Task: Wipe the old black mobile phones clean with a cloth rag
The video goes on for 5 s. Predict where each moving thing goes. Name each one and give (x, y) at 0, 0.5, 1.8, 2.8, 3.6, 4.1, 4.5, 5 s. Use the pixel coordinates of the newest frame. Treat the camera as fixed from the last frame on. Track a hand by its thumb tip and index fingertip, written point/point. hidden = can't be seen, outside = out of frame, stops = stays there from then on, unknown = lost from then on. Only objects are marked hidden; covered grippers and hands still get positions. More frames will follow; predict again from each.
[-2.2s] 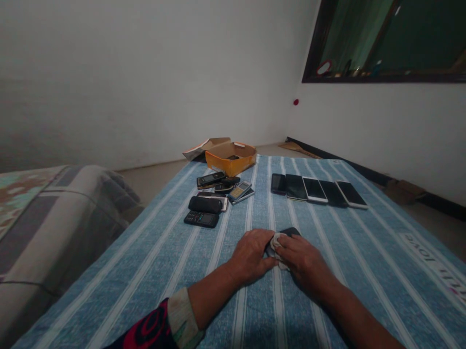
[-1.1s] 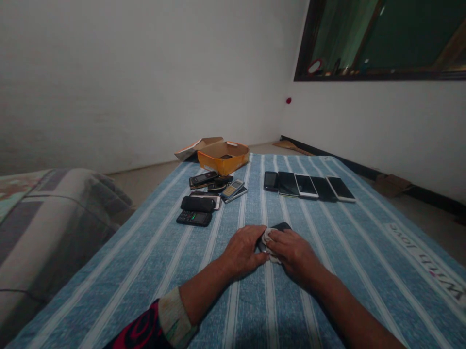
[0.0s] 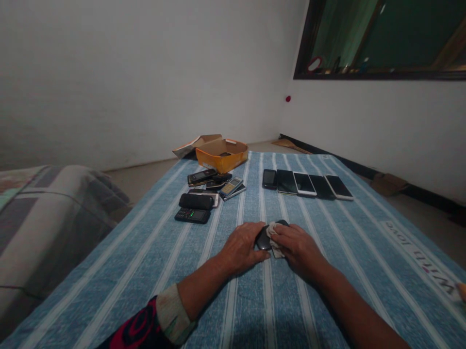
whitish cloth rag: (275, 237) (277, 235) (287, 235) (283, 229) (280, 227) (281, 226) (273, 228) (284, 228)
left hand: (268, 255)/(268, 228) (268, 253)/(269, 230) (270, 252)/(267, 235) (269, 252)/(268, 237) (269, 252)/(267, 237) (268, 251)/(267, 222) stops
right hand: (279, 243)/(267, 238) (282, 242)/(270, 235) (289, 238)/(278, 228) (287, 231)/(275, 219) (282, 230)/(273, 224) (284, 229)/(274, 221) (278, 235)/(267, 224) (289, 233)/(277, 221)

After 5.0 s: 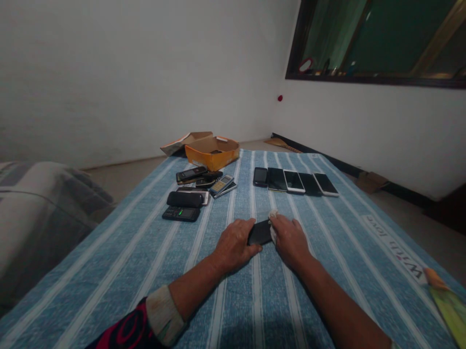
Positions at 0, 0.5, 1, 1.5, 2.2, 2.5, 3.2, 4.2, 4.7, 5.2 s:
whitish cloth rag: (274, 225) (275, 224) (276, 225) (278, 224) (264, 224) (263, 224) (272, 225) (263, 226) stops
left hand: (257, 248)/(256, 222) (257, 249)/(257, 226) (258, 249)/(257, 229) (258, 248)/(257, 231) (258, 248)/(259, 230) (257, 248)/(258, 221) (258, 249)/(258, 227) (258, 247)/(258, 228) stops
right hand: (278, 230)/(267, 218) (278, 228)/(269, 217) (281, 229)/(271, 216) (283, 228)/(273, 215) (271, 237)/(258, 224) (268, 230)/(257, 222) (276, 231)/(267, 219) (267, 238)/(257, 225) stops

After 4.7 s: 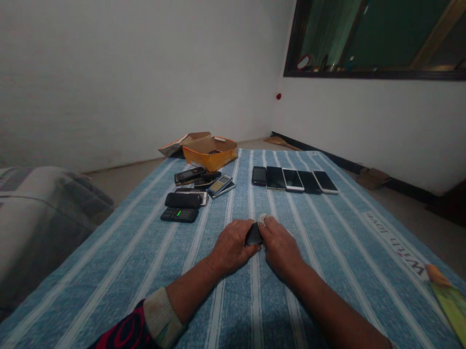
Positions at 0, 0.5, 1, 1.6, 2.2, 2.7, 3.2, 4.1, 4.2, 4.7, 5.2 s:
left hand: (257, 245)/(256, 228) (257, 246)/(256, 231) (257, 244)/(255, 231) (256, 235)/(252, 236) stops
right hand: (266, 237)/(257, 224) (268, 238)/(257, 225) (267, 236)/(256, 227) (263, 238)/(251, 227) (273, 230)/(260, 215) (265, 235)/(253, 221) (264, 234)/(252, 221) (274, 226)/(260, 212) stops

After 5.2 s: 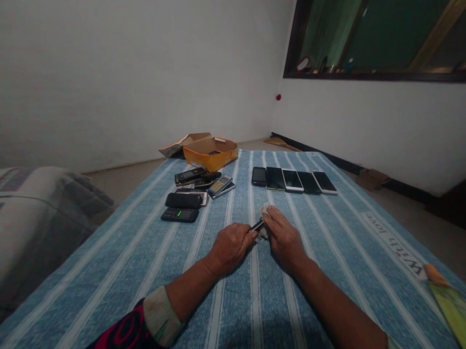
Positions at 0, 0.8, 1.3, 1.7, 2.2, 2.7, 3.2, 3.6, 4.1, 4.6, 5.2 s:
whitish cloth rag: (265, 221) (262, 220) (258, 221) (252, 223) (249, 224) (261, 220) (266, 219) (260, 221) (259, 220) (261, 227) (262, 229)
right hand: (273, 227)/(259, 214) (270, 227)/(257, 216) (263, 230)/(251, 218) (257, 234)/(245, 222) (254, 238)/(242, 227) (267, 225)/(255, 217) (274, 222)/(260, 212) (264, 227)/(253, 219) (267, 227)/(253, 214) (268, 225)/(256, 213) (268, 224)/(259, 211)

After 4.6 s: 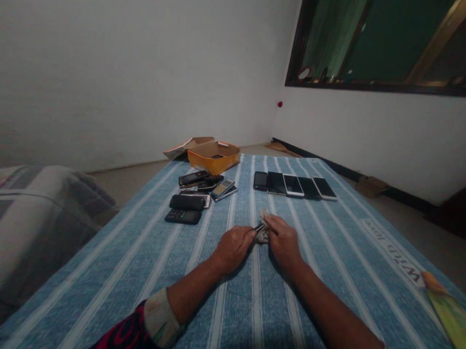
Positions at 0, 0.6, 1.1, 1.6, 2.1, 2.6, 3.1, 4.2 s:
whitish cloth rag: (263, 230) (263, 232) (265, 230) (253, 221) (258, 222) (263, 231) (259, 222) (259, 236)
left hand: (254, 231)/(254, 245) (253, 231)/(254, 244) (254, 234)/(261, 232) (256, 234)/(263, 233) (257, 236)/(265, 228) (258, 236)/(263, 222) stops
right hand: (270, 229)/(258, 217) (270, 227)/(262, 214) (273, 224)/(263, 213) (264, 236)/(248, 222) (267, 233)/(254, 217) (270, 227)/(258, 214) (267, 233)/(254, 218) (270, 225)/(257, 212)

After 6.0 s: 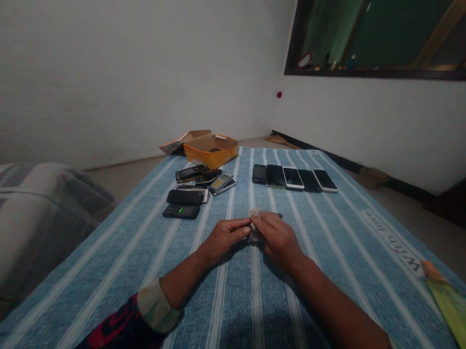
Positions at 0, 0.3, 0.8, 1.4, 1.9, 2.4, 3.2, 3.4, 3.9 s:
whitish cloth rag: (255, 226) (253, 225) (269, 224) (268, 224) (267, 221) (273, 222) (273, 221) (257, 225) (264, 223)
left hand: (252, 231)/(257, 221) (254, 234)/(259, 231) (253, 234)/(259, 231) (254, 235)/(259, 234) stops
right hand: (263, 228)/(248, 218) (255, 233)/(246, 227) (273, 224)/(261, 217) (273, 227)/(260, 219) (269, 228)/(258, 220) (279, 224)/(266, 212) (275, 224)/(263, 216) (262, 233)/(251, 231) (271, 231)/(257, 224)

